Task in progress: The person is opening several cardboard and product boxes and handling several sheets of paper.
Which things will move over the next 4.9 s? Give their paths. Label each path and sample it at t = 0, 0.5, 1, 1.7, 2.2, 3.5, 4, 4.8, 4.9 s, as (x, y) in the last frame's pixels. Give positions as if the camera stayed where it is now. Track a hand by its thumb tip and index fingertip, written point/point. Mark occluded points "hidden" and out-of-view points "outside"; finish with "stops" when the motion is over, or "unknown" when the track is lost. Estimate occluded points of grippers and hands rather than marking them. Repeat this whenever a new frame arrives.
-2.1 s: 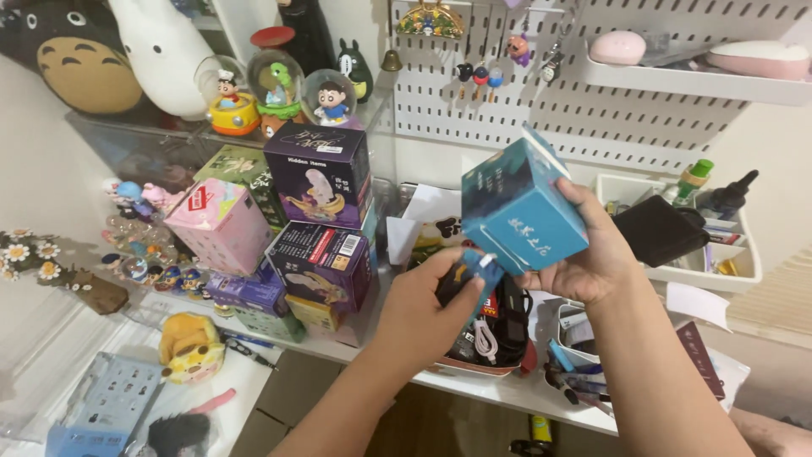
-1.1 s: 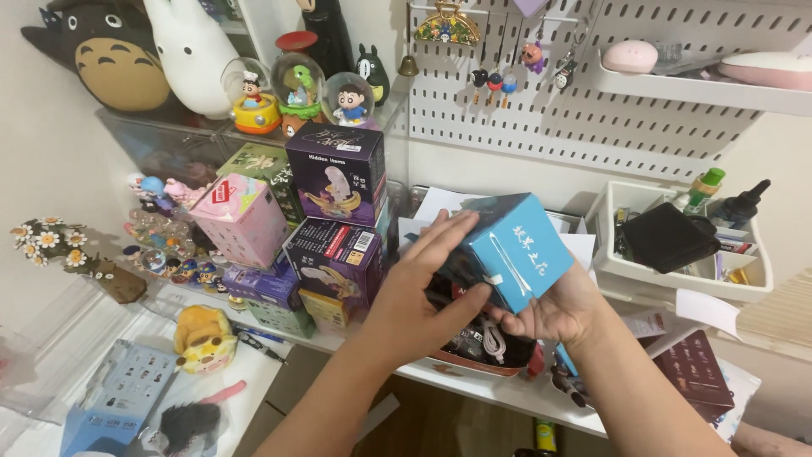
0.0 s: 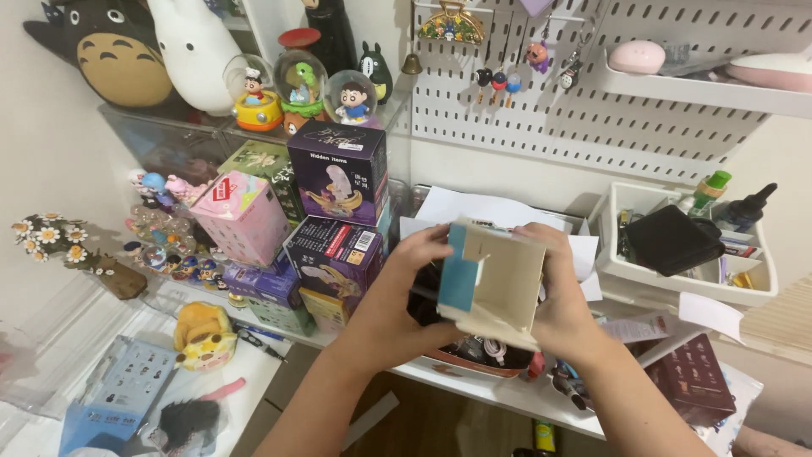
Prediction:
small blue cardboard box: (492, 284) (482, 295) (331, 303) outside outside (215, 382) (391, 341) (475, 276) (486, 276)
left hand: (463, 333)/(446, 244) (448, 338)/(444, 275) (338, 375)/(268, 328) outside outside (214, 434)/(168, 380) (384, 372)/(348, 313) (472, 309)/(447, 256) (475, 305)/(457, 253)
right hand: (484, 318)/(523, 234) (482, 331)/(503, 245) (367, 351)/(344, 274) outside/(134, 429) outside (220, 421)/(222, 335) (488, 270)/(496, 219) (540, 268)/(533, 234) (537, 266)/(531, 229)

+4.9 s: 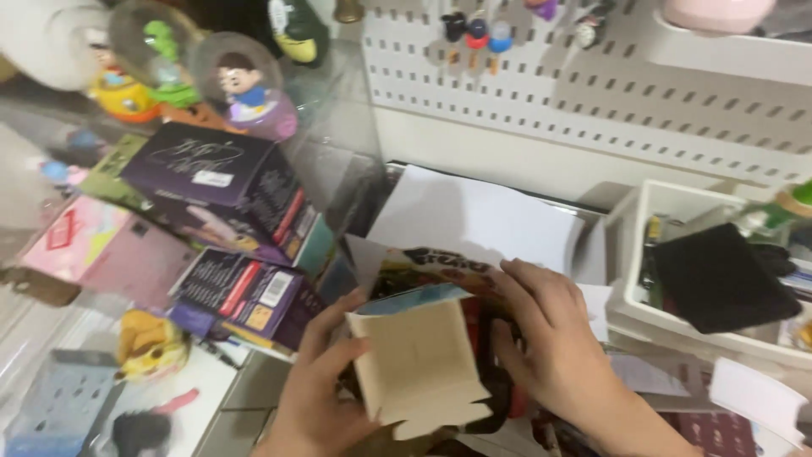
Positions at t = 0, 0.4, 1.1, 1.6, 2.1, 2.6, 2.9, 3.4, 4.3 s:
small blue cardboard box: (416, 361) (421, 373) (415, 354) (423, 352) (408, 361) (421, 351) (403, 347) (409, 359) (399, 336)
left hand: (402, 394)/(366, 338) (399, 419)/(381, 354) (419, 418)/(371, 347) (423, 421)/(397, 355) (425, 418)/(400, 355) (424, 416)/(389, 344) (405, 399)/(342, 302) (401, 365)/(382, 315) (425, 404)/(401, 382)
right hand: (501, 335)/(496, 282) (469, 421)/(444, 347) (444, 360)/(444, 316) (422, 358)/(428, 314) (418, 367)/(426, 318) (459, 339)/(469, 292) (468, 363)/(448, 313) (442, 371)/(435, 329) (448, 375)/(434, 369)

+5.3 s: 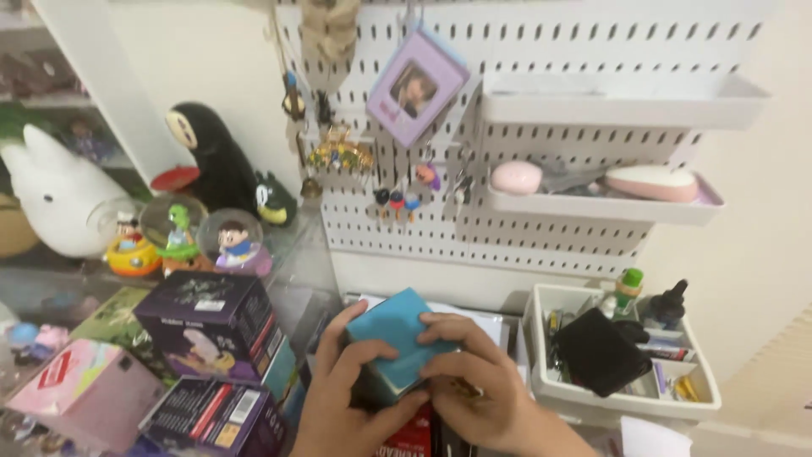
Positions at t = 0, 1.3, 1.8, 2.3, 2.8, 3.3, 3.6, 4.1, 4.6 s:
small blue cardboard box: (396, 343) (452, 326) (431, 345) (400, 367) (307, 438) (122, 407) (145, 394) stops
white paper sheet: (500, 382) (500, 382) (500, 382) (500, 382) (500, 382) (500, 382) (500, 382) (500, 382) (464, 381)
left hand: (419, 395)/(388, 353) (464, 379)/(439, 330) (441, 397)/(417, 349) (412, 422)/(382, 380) (224, 442)/(227, 409) (134, 441)/(50, 435) (174, 442)/(42, 408) outside outside
right hand: (438, 382)/(430, 370) (479, 375)/(490, 305) (456, 397)/(465, 326) (429, 420)/(431, 346) outside/(309, 411) outside/(244, 391) (347, 411)/(363, 364) (447, 401)/(455, 354) (469, 380)/(465, 362)

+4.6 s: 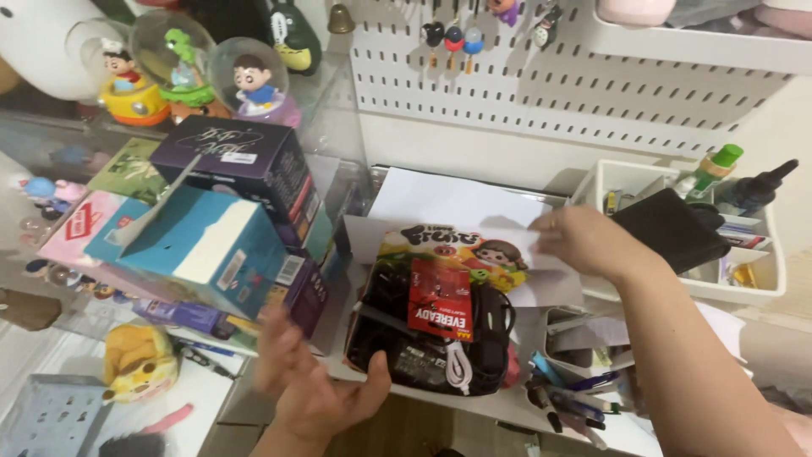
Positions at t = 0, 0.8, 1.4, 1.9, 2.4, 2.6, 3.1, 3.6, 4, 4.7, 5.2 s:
white paper sheet: (533, 251) (449, 300) (469, 283) (447, 283) (439, 281) (433, 289) (429, 294) (381, 298) (397, 387) (373, 341) (427, 318)
white paper sheet: (459, 206) (459, 206) (459, 206) (459, 206) (491, 182) (504, 173) (537, 149) (569, 134) (492, 255) (504, 242) (571, 229)
left hand: (376, 353)/(316, 344) (404, 282)/(391, 243) (423, 281)/(404, 242) (404, 302)/(390, 263) (389, 300)/(337, 243) (382, 313)/(338, 257) (382, 319)/(330, 248) (368, 276)/(380, 257) (336, 261)/(382, 254) (397, 268)/(399, 255) (404, 287)/(398, 273)
right hand: (541, 250)/(535, 232) (521, 213)/(515, 206) (454, 258)/(462, 202) (470, 216)/(486, 178) (463, 219)/(472, 182) (461, 212)/(469, 184) (527, 144)/(523, 102) (605, 117)/(593, 94) (527, 225)/(502, 187) (543, 222)/(542, 189) (605, 203)/(594, 192)

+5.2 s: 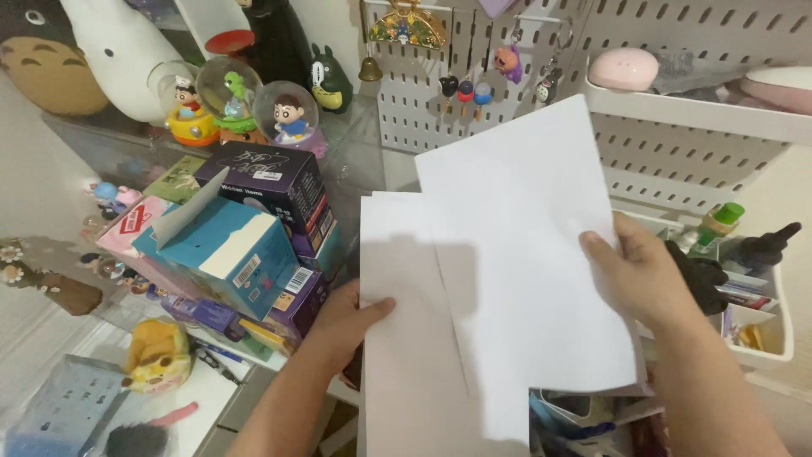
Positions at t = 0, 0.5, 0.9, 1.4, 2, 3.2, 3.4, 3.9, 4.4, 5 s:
white paper sheet: (412, 336) (429, 305) (424, 308) (417, 312) (404, 326) (479, 348) (529, 405) outside outside outside
white paper sheet: (530, 254) (451, 295) (436, 301) (429, 302) (419, 314) (483, 366) (566, 450) outside outside outside
white paper sheet: (538, 295) (538, 295) (538, 295) (553, 254) (535, 255) (491, 378) outside outside outside outside
left hand: (391, 303)/(390, 290) (402, 288)/(370, 258) (385, 300)/(355, 260) (378, 301)/(368, 271) (400, 292)/(400, 264) (433, 335)/(451, 256) (482, 368)/(505, 278) outside outside outside
right hand: (582, 238)/(575, 227) (509, 271)/(512, 261) (553, 341)/(536, 307) (575, 248)/(560, 235) (465, 360)/(450, 299) (578, 338)/(595, 286) (658, 434)/(672, 384) outside outside outside

